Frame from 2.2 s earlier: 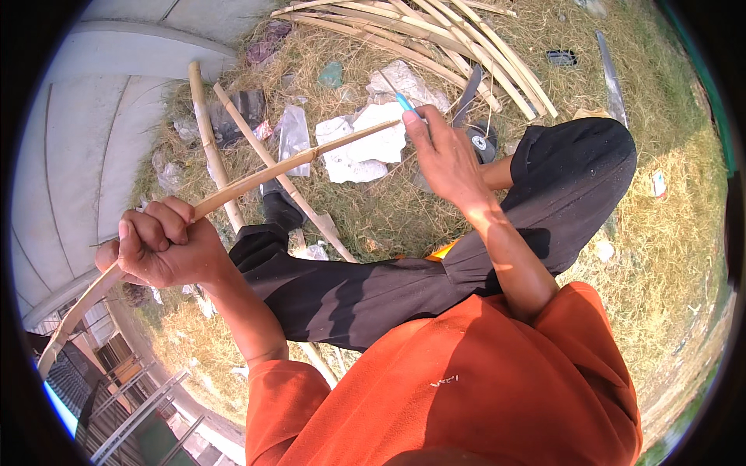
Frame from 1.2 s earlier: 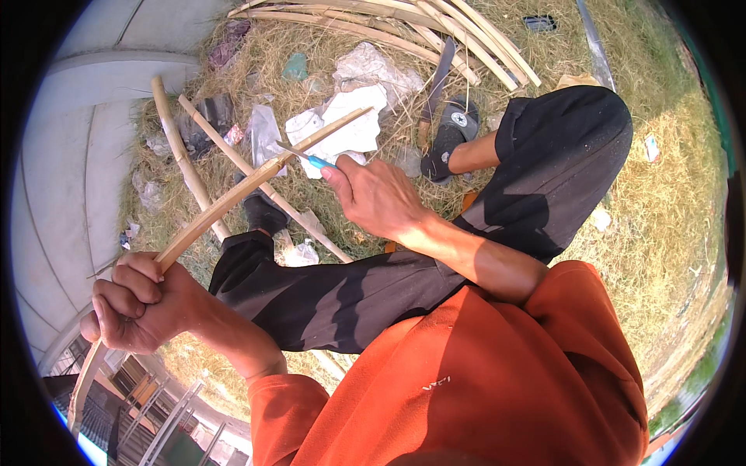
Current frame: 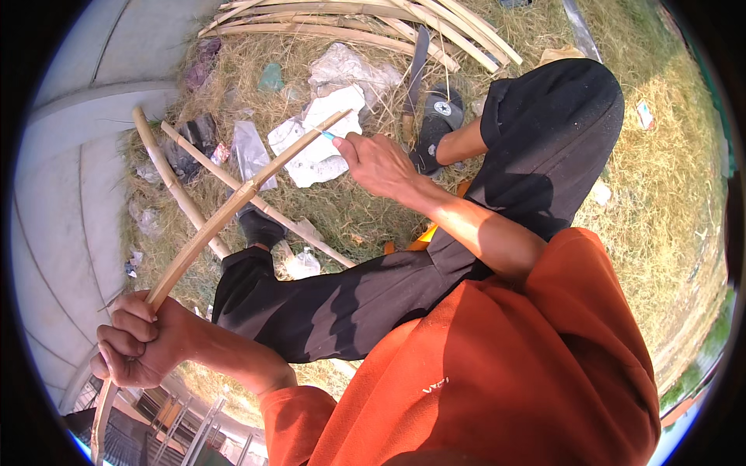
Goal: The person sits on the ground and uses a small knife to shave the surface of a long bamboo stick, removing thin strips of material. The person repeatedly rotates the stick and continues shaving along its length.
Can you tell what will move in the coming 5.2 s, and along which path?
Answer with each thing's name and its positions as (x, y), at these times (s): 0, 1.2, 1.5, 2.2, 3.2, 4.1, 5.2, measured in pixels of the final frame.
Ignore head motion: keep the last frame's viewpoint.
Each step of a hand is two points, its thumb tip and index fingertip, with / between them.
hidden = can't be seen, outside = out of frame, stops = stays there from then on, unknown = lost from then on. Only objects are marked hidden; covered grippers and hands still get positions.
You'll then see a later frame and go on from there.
long split bamboo stick: (200, 238) (179, 256) (186, 253) (197, 244) (197, 242) (189, 238) (195, 229)
blue utility knife: (330, 136) (315, 133) (309, 150) (320, 148) (320, 151) (330, 117) (366, 114)
left hand: (106, 344)/(129, 357) (105, 326)/(127, 345) (104, 339)/(129, 357) (112, 358)/(132, 365) (112, 356)/(130, 361) (103, 346)/(121, 355) (103, 345)/(119, 353)
right hand: (334, 145)/(350, 157) (326, 141)/(343, 156) (312, 162)/(332, 176) (319, 158)/(339, 169) (324, 159)/(340, 170) (343, 129)/(360, 142) (363, 121)/(378, 137)

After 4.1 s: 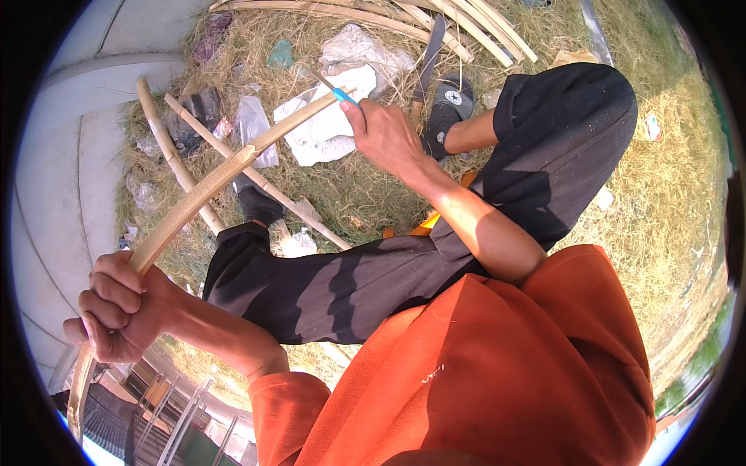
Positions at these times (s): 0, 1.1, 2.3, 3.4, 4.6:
long split bamboo stick: (186, 207) (194, 198) (190, 227) (199, 213) (186, 215)
blue utility knife: (342, 96) (377, 97) (300, 170) (328, 133) (359, 100)
left hand: (88, 319)/(107, 330) (88, 318)/(105, 327) (103, 339)/(122, 349) (105, 344)/(122, 349) (94, 323)/(111, 332)
right hand: (354, 108)/(370, 124) (374, 104)/(387, 122) (312, 173)/(331, 182) (342, 135)/(357, 152) (367, 102)/(380, 117)

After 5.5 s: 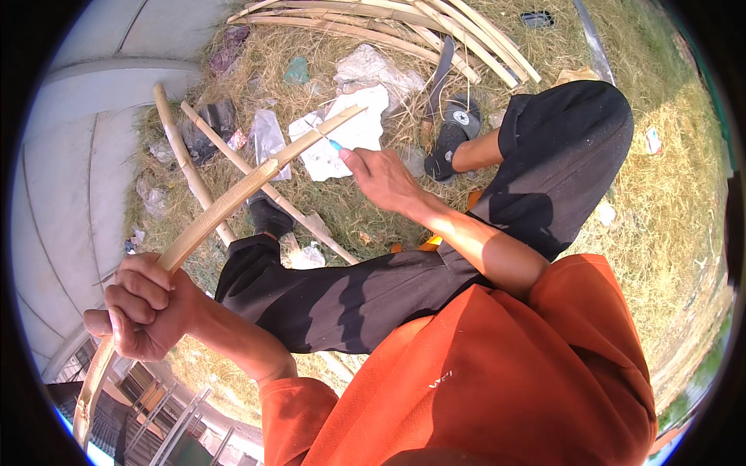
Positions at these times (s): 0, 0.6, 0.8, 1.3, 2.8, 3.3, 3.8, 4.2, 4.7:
long split bamboo stick: (205, 225) (204, 220) (203, 215) (202, 218) (201, 210) (201, 211) (201, 205) (197, 202) (192, 205)
blue utility knife: (335, 144) (365, 130) (354, 129) (371, 120) (326, 137) (330, 126) (339, 116) (349, 116) (375, 107)
left hand: (115, 312)/(129, 327) (108, 318)/(122, 328) (106, 308)/(121, 322) (105, 304)/(120, 316) (92, 280)/(121, 302) (90, 282)/(120, 306) (89, 278)/(118, 303) (90, 271)/(115, 295) (89, 259)/(112, 288)
right hand: (346, 155)/(359, 174) (363, 141)/(376, 161) (365, 132)/(375, 151) (379, 124)/(391, 142) (346, 132)/(364, 160) (341, 134)/(363, 162) (345, 123)/(366, 148) (354, 117)/(372, 139) (373, 116)/(387, 124)

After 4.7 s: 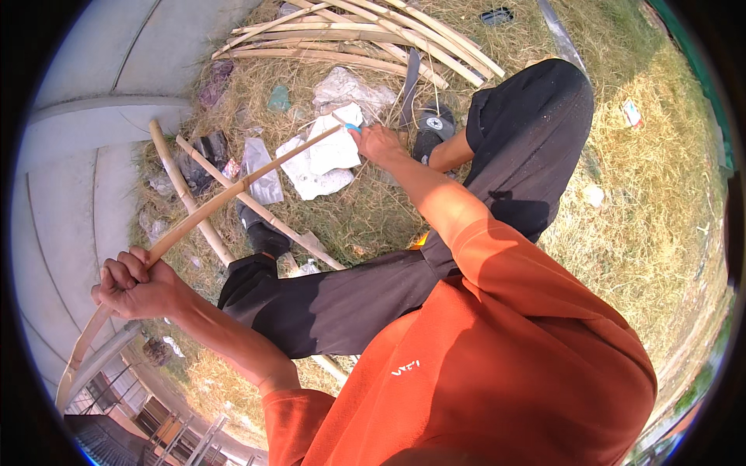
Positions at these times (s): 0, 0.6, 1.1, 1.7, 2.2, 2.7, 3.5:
long split bamboo stick: (190, 221) (189, 236) (197, 231) (183, 247) (181, 246) (188, 228) (186, 244)
blue utility knife: (351, 127) (285, 173) (336, 146) (327, 158) (344, 140) (355, 136) (305, 167)
left hand: (101, 267)/(121, 293) (107, 282)/(129, 306) (108, 287)/(132, 313) (122, 303)/(134, 316) (118, 285)/(135, 306) (106, 275)/(127, 296) (110, 289)/(132, 312)
right hand: (349, 135)/(365, 142) (294, 174)/(319, 197) (334, 151)/(355, 176) (332, 165)/(348, 176) (348, 145)/(361, 155) (350, 141)/(363, 155) (309, 170)/(331, 191)

